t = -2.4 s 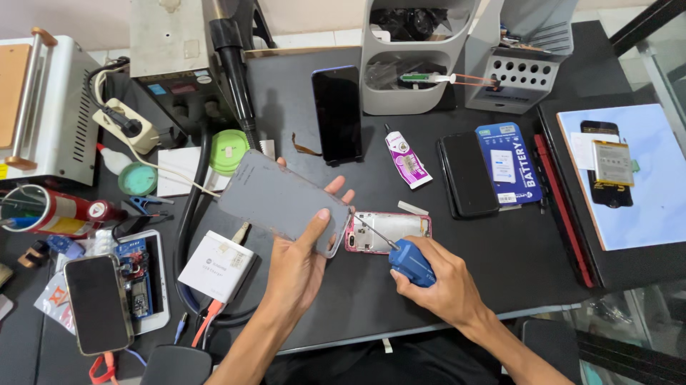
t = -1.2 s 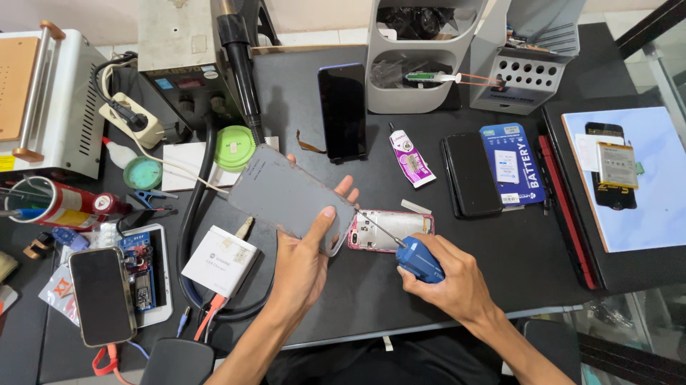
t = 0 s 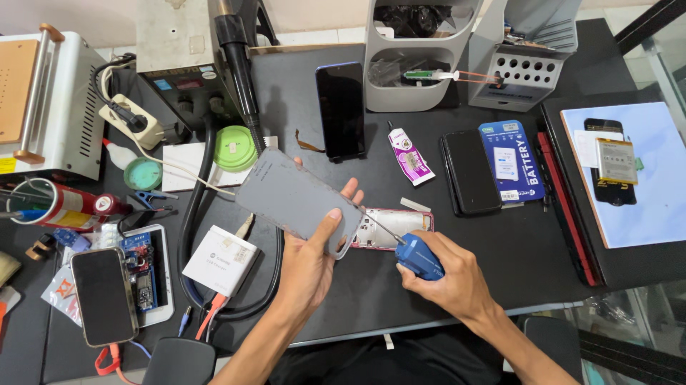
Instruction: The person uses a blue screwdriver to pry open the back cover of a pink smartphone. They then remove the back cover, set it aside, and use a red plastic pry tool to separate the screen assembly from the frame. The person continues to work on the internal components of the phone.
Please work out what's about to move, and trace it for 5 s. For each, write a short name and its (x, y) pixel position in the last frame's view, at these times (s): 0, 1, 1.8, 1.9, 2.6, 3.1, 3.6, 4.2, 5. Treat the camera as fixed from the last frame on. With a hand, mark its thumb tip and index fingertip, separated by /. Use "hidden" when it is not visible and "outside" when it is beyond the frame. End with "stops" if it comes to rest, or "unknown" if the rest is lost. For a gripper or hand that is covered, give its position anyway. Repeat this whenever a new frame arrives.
grey phone back cover: (298, 203) (301, 197) (326, 269) stops
blue electric screwdriver: (419, 258) (420, 240) (413, 246) (415, 246) (446, 247) (433, 237) (425, 247) (444, 263) (434, 247)
left hand: (335, 213)/(297, 168) (305, 187)/(311, 190) (358, 233)/(350, 227) (355, 235)/(349, 228) (378, 279)/(371, 271) (349, 243)/(350, 227) (361, 238)/(356, 225) (336, 267)/(357, 244) (305, 220)/(302, 214)
right hand: (402, 270)/(411, 237) (405, 254)/(415, 220) (396, 264)/(403, 230) (399, 263)/(406, 230) (423, 261)/(446, 231) (412, 254)/(428, 222) (405, 268)/(416, 238) (444, 281)/(435, 268) (416, 256)/(417, 245)

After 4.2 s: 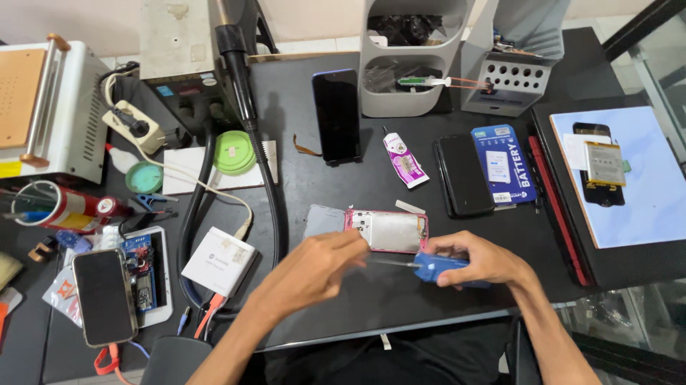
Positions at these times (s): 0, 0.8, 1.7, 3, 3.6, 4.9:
blue electric screwdriver: (442, 267) (429, 251) (421, 245) (527, 200) (533, 198) (430, 235)
pink smartphone: (386, 231) (386, 231) (386, 231) (397, 229) (400, 214) (256, 225)
left hand: (334, 271)/(355, 248) (304, 226)/(301, 219) (311, 220)/(299, 201) (399, 252)/(412, 205) (387, 217)/(385, 203) (236, 202)/(255, 196)
right hand: (441, 285)/(433, 272) (414, 260)/(415, 249) (407, 258)/(405, 240) (502, 209)/(529, 184) (509, 200)/(535, 187) (307, 245)/(286, 214)

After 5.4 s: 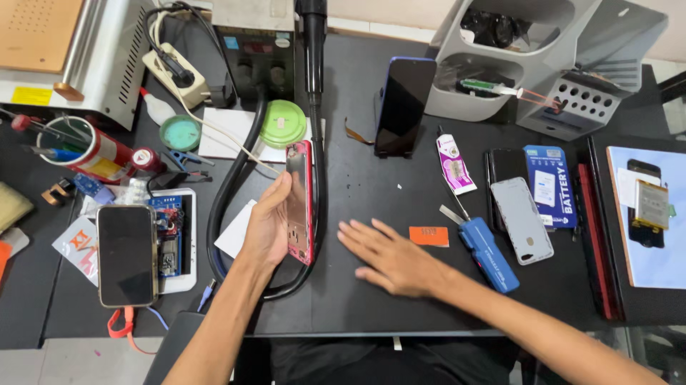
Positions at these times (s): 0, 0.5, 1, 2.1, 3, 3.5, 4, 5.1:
pink smartphone: (300, 202) (304, 208) (325, 212) (306, 206) (356, 228) (381, 228) (386, 243) (386, 243)
left hand: (285, 177)/(301, 173) (299, 184)/(313, 172) (319, 190)/(332, 175) (300, 191)/(309, 172) (357, 238)/(354, 213) (374, 227)/(353, 217) (13, 89)/(46, 133) outside
right hand: (359, 278)/(343, 238) (347, 216)/(333, 184) (339, 197)/(331, 157) (358, 224)/(374, 183) (394, 187)/(396, 182) (358, 209)/(375, 180) (151, 152)/(168, 147) (74, 77)/(99, 75)

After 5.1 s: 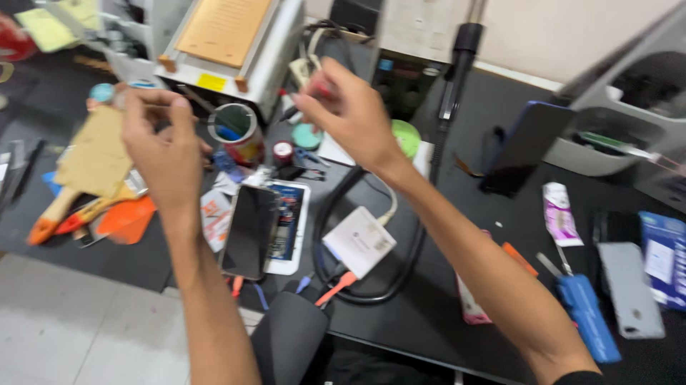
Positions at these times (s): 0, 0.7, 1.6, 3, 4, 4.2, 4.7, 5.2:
pink smartphone: (472, 294) (472, 294) (480, 306) (473, 287) (471, 262) (479, 262) (472, 255) (472, 255)
small red-capped screwdriver: (313, 94) (556, 240) (533, 263) (539, 262) hidden hidden (522, 280) (522, 280)
left hand: (179, 97)/(175, 100) (489, 275)/(477, 231) (496, 339)/(511, 257) (485, 343)/(512, 269) (500, 321)/(510, 251) (523, 311)/(528, 251) outside (682, 325)/outside
right hand: (295, 99)/(309, 99) (581, 248)/(581, 230) (537, 269)/(580, 258) (546, 270)/(591, 261) (552, 277)/(560, 253) (571, 289)/(577, 261) outside outside

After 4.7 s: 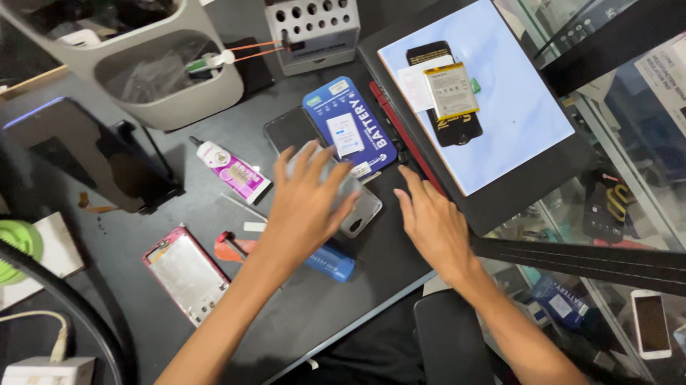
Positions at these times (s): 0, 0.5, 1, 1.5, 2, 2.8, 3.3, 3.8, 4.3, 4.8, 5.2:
grey phone back cover: (356, 205) (356, 205) (356, 205) (356, 205) (356, 205) (328, 162) (299, 171) (310, 172) stops
pink smartphone: (188, 274) (188, 274) (188, 274) (188, 274) (188, 274) (188, 274) (188, 274) (202, 287) (206, 275) (202, 265) (199, 260)
blue battery box: (349, 128) (347, 121) (348, 102) (348, 122) (326, 135) stops
left hand: (356, 197)/(346, 164) (377, 180)/(387, 129) (366, 136)/(377, 89) (380, 178)/(385, 129) (334, 150)/(322, 114) (75, 314)/(66, 293) (66, 370)/(72, 314) (100, 361)/(101, 316) (128, 354)/(107, 310) (150, 327)/(126, 277) (119, 351)/(100, 281)
right hand: (399, 192)/(403, 170) (394, 187)/(404, 155) (395, 221)/(397, 193) (388, 210)/(400, 190) (377, 213)/(387, 190) (314, 215)/(331, 170) (282, 226)/(300, 184) (187, 357)/(176, 309) (173, 366)/(151, 313) (163, 360)/(166, 313) (164, 361)/(163, 312)

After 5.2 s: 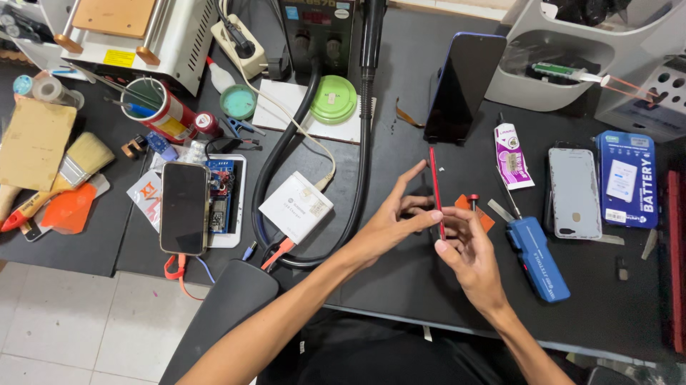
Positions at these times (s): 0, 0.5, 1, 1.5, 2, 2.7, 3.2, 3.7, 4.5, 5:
pink smartphone: (437, 196) (417, 196) (409, 233) (408, 231) (406, 229) (412, 203) (417, 208) (419, 209) (422, 212) (424, 217)
small red-capped screwdriver: (474, 207) (472, 213) (474, 233) (474, 234) (474, 234) (476, 215) stops
left hand: (437, 216)/(422, 163) (418, 208)/(408, 158) (383, 235)/(451, 212) (378, 228)/(449, 209) (378, 227)/(448, 211) (432, 221)/(437, 181) (445, 229)/(434, 180) (445, 225)/(429, 178) (436, 213)/(433, 179) (442, 221)/(439, 183)
right hand: (438, 244)/(442, 212) (462, 229)/(464, 210) (487, 222)/(486, 226) (480, 223)/(477, 226) (479, 222)/(480, 223) (460, 254)/(453, 228) (443, 258)/(445, 218) (445, 252)/(439, 216) (448, 246)/(442, 220) (446, 244)/(446, 224)

